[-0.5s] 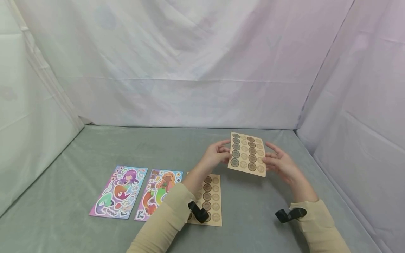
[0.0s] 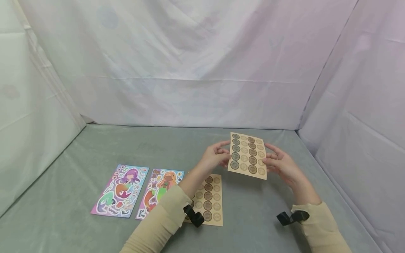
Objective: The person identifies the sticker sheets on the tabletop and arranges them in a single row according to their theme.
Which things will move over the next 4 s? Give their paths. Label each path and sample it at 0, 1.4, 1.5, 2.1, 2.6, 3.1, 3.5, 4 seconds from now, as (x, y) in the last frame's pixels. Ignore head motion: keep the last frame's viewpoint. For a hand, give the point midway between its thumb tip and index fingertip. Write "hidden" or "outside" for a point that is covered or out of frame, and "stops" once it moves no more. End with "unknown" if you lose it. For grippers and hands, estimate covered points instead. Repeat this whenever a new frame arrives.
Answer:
brown sheet of round stickers: (247, 155) (246, 170) (247, 171) (248, 177) (248, 179) (247, 188) (247, 192) (246, 196)
left hand: (232, 149) (231, 162) (231, 163) (231, 168) (231, 171) (230, 179) (230, 183) (230, 187)
right hand: (266, 152) (264, 165) (264, 166) (265, 170) (264, 172) (264, 181) (264, 184) (262, 187)

